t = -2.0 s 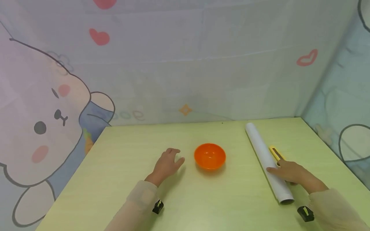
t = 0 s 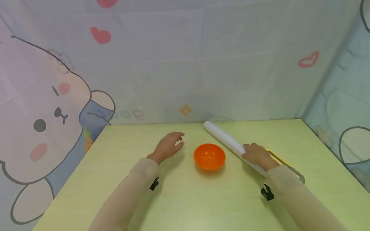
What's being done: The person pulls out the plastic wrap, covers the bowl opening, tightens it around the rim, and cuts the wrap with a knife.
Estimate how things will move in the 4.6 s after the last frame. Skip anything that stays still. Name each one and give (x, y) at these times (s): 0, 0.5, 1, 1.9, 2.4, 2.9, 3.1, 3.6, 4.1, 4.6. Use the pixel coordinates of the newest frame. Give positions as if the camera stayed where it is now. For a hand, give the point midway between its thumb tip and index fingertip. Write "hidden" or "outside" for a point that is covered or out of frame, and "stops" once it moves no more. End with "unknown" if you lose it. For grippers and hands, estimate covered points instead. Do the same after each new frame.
white roll of plastic wrap: (235, 146) (228, 144) (220, 143) (213, 141) (209, 141) (208, 141) (207, 141) (207, 141) (207, 142) hidden
left hand: (183, 138) (183, 137) (182, 136) (183, 134) (181, 136) (181, 135) (181, 134) (182, 131) (182, 129) unknown
right hand: (239, 148) (233, 146) (227, 145) (218, 138) (217, 137) (224, 137) (224, 137) (223, 137) (213, 135) unknown

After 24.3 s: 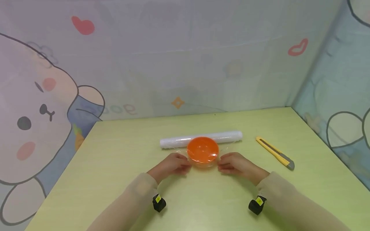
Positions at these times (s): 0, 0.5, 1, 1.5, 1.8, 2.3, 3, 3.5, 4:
left hand: (189, 159) (195, 160) (191, 159) (187, 154) (190, 153) (192, 153) stops
right hand: (215, 157) (207, 160) (210, 160) (220, 152) (216, 149) (215, 153) (209, 154) (212, 154) unknown

